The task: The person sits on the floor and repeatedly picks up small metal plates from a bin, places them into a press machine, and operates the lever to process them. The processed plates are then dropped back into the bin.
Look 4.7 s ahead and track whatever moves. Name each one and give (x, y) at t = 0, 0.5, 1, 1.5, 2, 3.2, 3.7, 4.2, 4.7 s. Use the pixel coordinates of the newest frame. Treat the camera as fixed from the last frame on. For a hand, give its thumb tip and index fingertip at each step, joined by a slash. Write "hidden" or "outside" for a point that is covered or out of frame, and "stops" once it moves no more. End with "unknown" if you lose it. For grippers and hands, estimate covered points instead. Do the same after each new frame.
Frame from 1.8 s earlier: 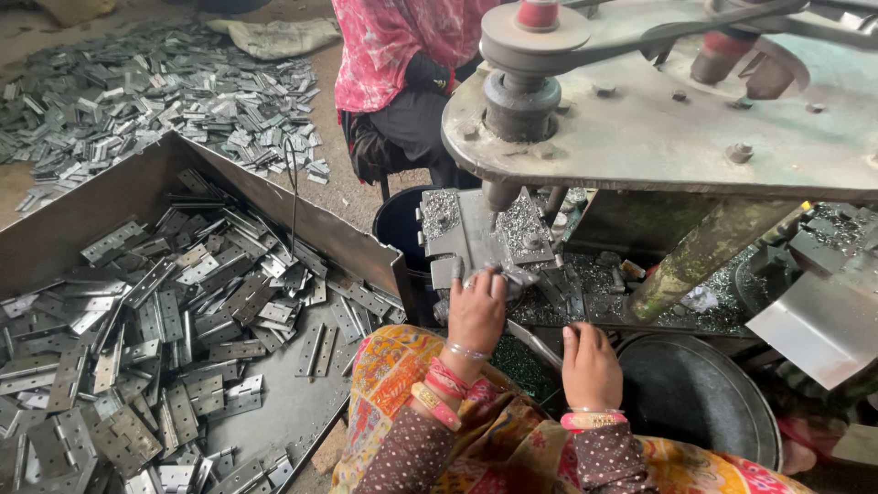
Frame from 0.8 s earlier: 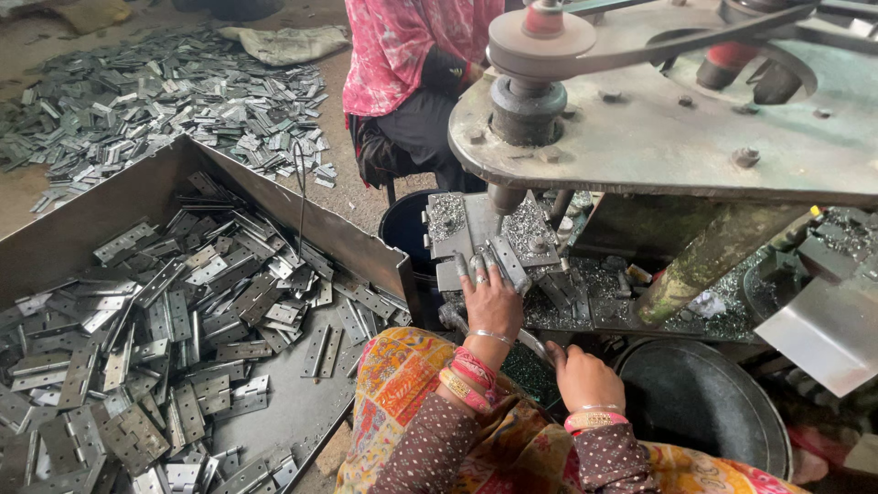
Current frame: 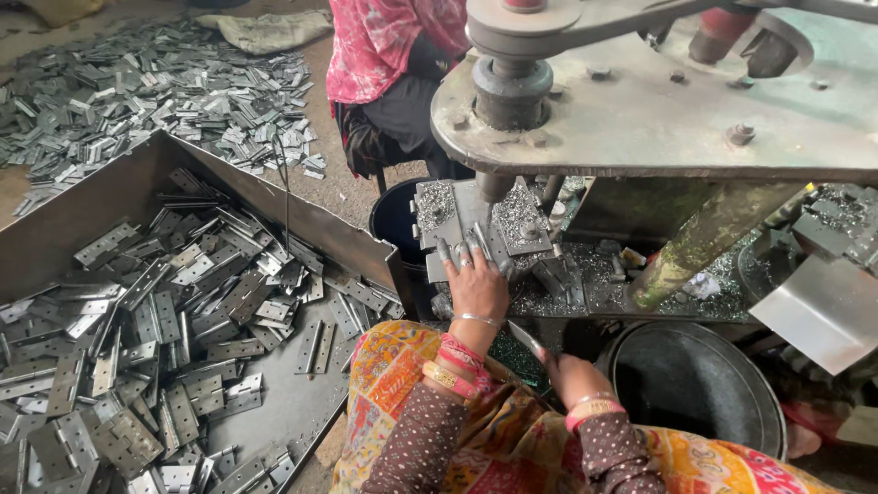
metal machine lever: (528, 342) (533, 343) (535, 347) (535, 340) (525, 323) (533, 326) (546, 337) (534, 337) (526, 342)
steel hinge plate: (483, 247) (482, 240) (482, 230) (486, 223) (478, 220) (469, 208) stops
steel hinge plate: hidden hidden hidden hidden hidden hidden (171, 424) (254, 364) (483, 261)
left hand: (507, 266)/(485, 263) (493, 269)/(482, 258) (493, 257)/(488, 252) (497, 248)/(496, 234) (493, 243)/(483, 241) (363, 306)/(354, 292) (185, 419)/(158, 407) (259, 367)/(257, 355) (505, 289)/(499, 268)
right hand: (541, 346)/(557, 368) (549, 360)/(563, 381) (552, 357)/(567, 376) (553, 348)/(568, 368) (545, 333)/(562, 358) (548, 333)/(564, 358) (546, 326)/(547, 343) (554, 348)/(566, 369) (544, 354)/(560, 372)

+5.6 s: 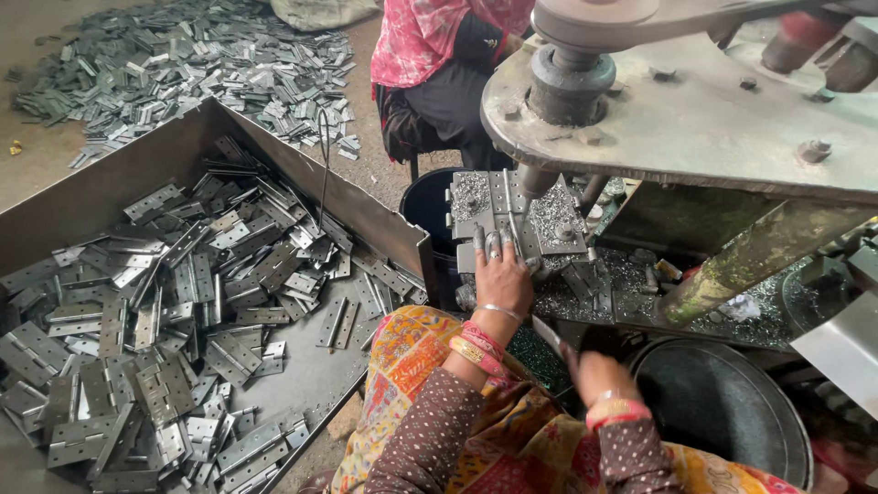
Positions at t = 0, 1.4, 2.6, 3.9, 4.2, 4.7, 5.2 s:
metal machine lever: (551, 338) (553, 342) (553, 341) (548, 349) (542, 323) (549, 337) (552, 349)
steel hinge plate: (509, 237) (505, 211) (508, 274) (504, 239) (504, 231) (505, 223) (506, 217)
left hand: (518, 266)/(510, 252) (519, 245)/(513, 248) (517, 278)/(518, 271) (513, 272)/(505, 265) (522, 255)/(508, 249) (522, 243)/(513, 238) (521, 249)/(510, 253)
right hand: (565, 345)/(581, 371) (564, 355)/(577, 378) (581, 336)/(594, 331) (568, 350)/(568, 386) (567, 331)/(580, 362) (571, 338)/(578, 378) (569, 354)/(570, 392)

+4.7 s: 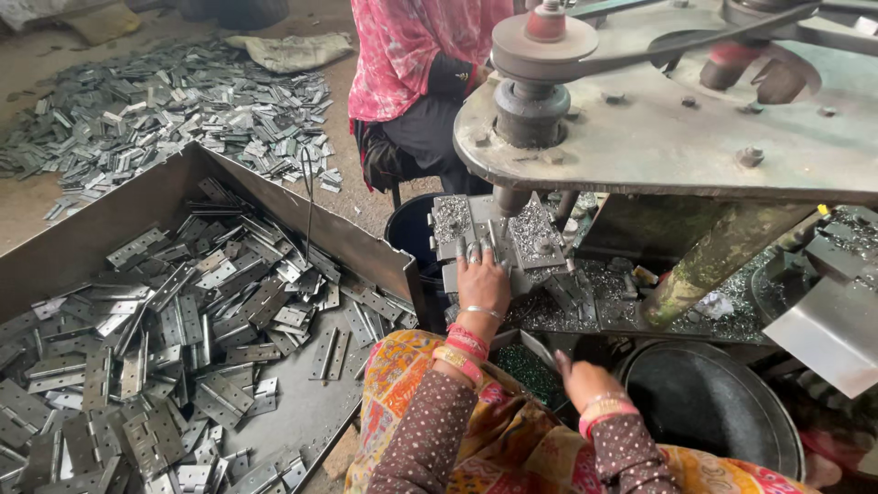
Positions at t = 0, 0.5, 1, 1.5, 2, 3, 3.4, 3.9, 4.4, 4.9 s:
metal machine lever: (540, 350) (545, 361) (542, 357) (550, 344) (561, 349) (547, 350) (540, 356) (540, 350) (543, 350) (545, 365)
steel hinge plate: (488, 242) (489, 236) (486, 217) stops
steel hinge plate: hidden hidden hidden hidden (156, 445) (472, 273) (504, 287) (500, 264) stops
left hand: (506, 260)/(498, 255) (506, 266)/(496, 271) (498, 261)/(494, 261) (273, 354)/(255, 341) (186, 430)/(147, 434) (476, 291)/(470, 263) (523, 312)/(503, 300) (518, 282)/(495, 270) (517, 284)/(495, 277) (506, 291)/(497, 281)
right hand: (561, 348)/(572, 388) (561, 364)/(565, 403) (560, 371)/(570, 386) (554, 354)/(583, 377) (566, 352)/(588, 377) (562, 370)/(584, 387) (554, 370)/(571, 384) (550, 362)/(576, 386) (550, 357)/(570, 377) (547, 380)/(567, 395)

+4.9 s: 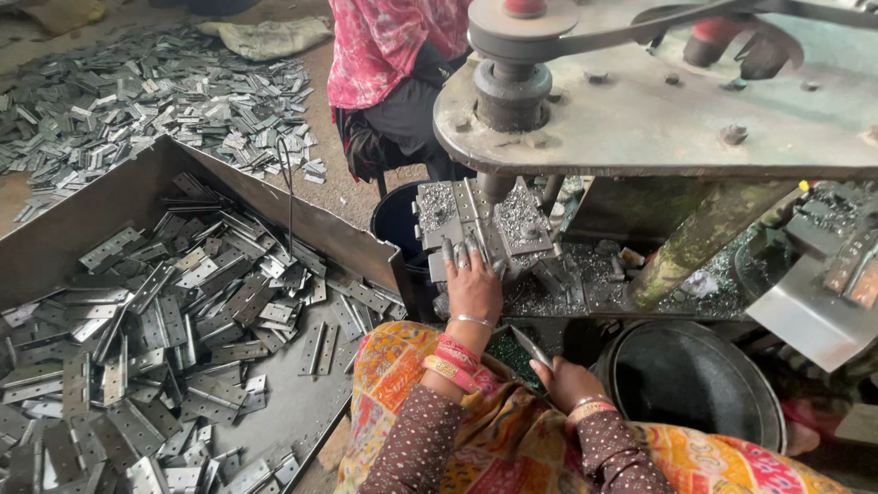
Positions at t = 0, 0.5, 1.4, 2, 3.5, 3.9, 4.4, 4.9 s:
metal machine lever: (531, 347) (534, 345) (532, 338) (528, 335) (534, 325) (535, 318) (535, 325) (536, 329)
steel hinge plate: (480, 243) (480, 227) (476, 216) (487, 245) hidden hidden hidden hidden
left hand: (490, 274)/(481, 265) (493, 257)/(483, 252) (486, 242)/(476, 242) (499, 285)/(496, 273) (231, 393)/(201, 376) (257, 373)/(229, 355) (269, 365)/(229, 365) (255, 371)/(227, 367)
right hand: (532, 361)/(553, 375) (539, 368)/(558, 370) (539, 367)/(563, 368) (547, 343)/(564, 326) (547, 344)/(576, 355) (544, 335)/(573, 342) (516, 324)/(545, 326) (533, 340)/(560, 340)

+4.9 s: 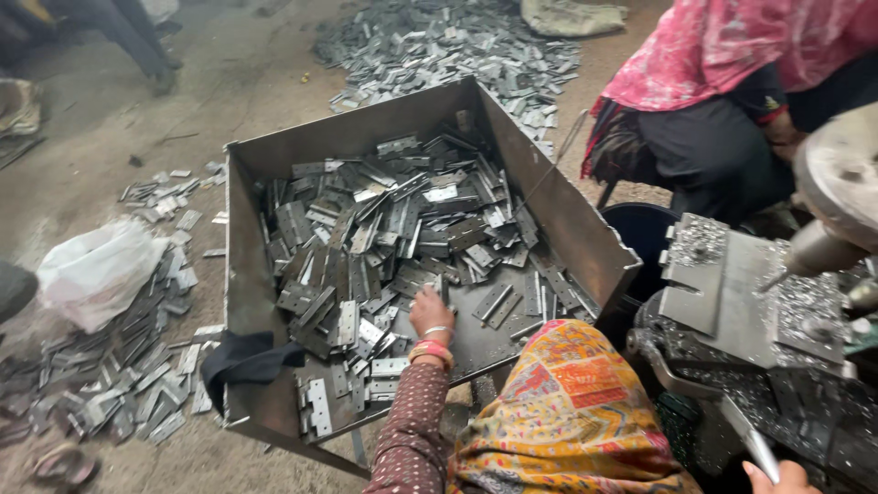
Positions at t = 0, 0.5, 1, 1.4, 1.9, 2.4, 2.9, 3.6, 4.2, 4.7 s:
metal machine lever: (749, 436) (749, 444) (744, 431) (735, 434) (725, 450) (734, 448) (732, 458) (743, 442) (742, 440) (739, 451)
steel hinge plate: (434, 288) (558, 278) (736, 328) (730, 304) (739, 302) (744, 287) (739, 281) (743, 266) stops
left hand: (445, 305)/(429, 289) (570, 298)/(549, 266) (734, 376)/(724, 341) (735, 337)/(722, 315) (736, 345)/(728, 330) (749, 326)/(733, 317) (750, 310)/(747, 294) (730, 296)/(724, 302) stops
right hand: (739, 445)/(779, 469) (752, 471)/(785, 491) (748, 467)/(779, 483) (738, 468)/(770, 489) (716, 480)/outside (724, 479)/(747, 490) (727, 484)/outside (738, 474)/(769, 489) (738, 474)/(766, 486) (733, 487)/outside

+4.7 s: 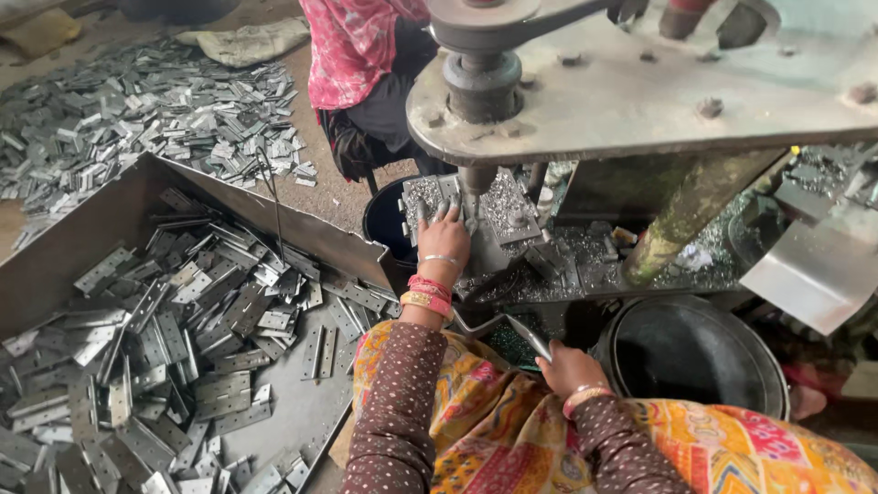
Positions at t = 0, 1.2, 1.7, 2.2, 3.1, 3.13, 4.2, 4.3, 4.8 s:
metal machine lever: (530, 338) (526, 325) (524, 324) (523, 324) (521, 323) (522, 324) (525, 323) (525, 329) (554, 337)
steel hinge plate: (454, 203) (421, 251) (442, 247) (476, 248) (467, 234) (468, 232) (463, 214) (459, 212) (468, 201)
left hand: (462, 234)/(462, 236) (467, 261)/(461, 250) (464, 276)/(432, 257) (494, 271)/(472, 255) (483, 253)/(472, 250) (482, 252)/(472, 249) (472, 247)/(468, 247) (471, 244)/(467, 246) (404, 285)/(404, 265)
right hand: (539, 366)/(554, 364) (548, 330)/(553, 319) (542, 335)/(555, 336) (541, 342)/(556, 342) (534, 354)/(556, 348) (534, 355)/(556, 350) (540, 353)/(561, 348) (535, 356)/(556, 351) (549, 357)/(572, 352)

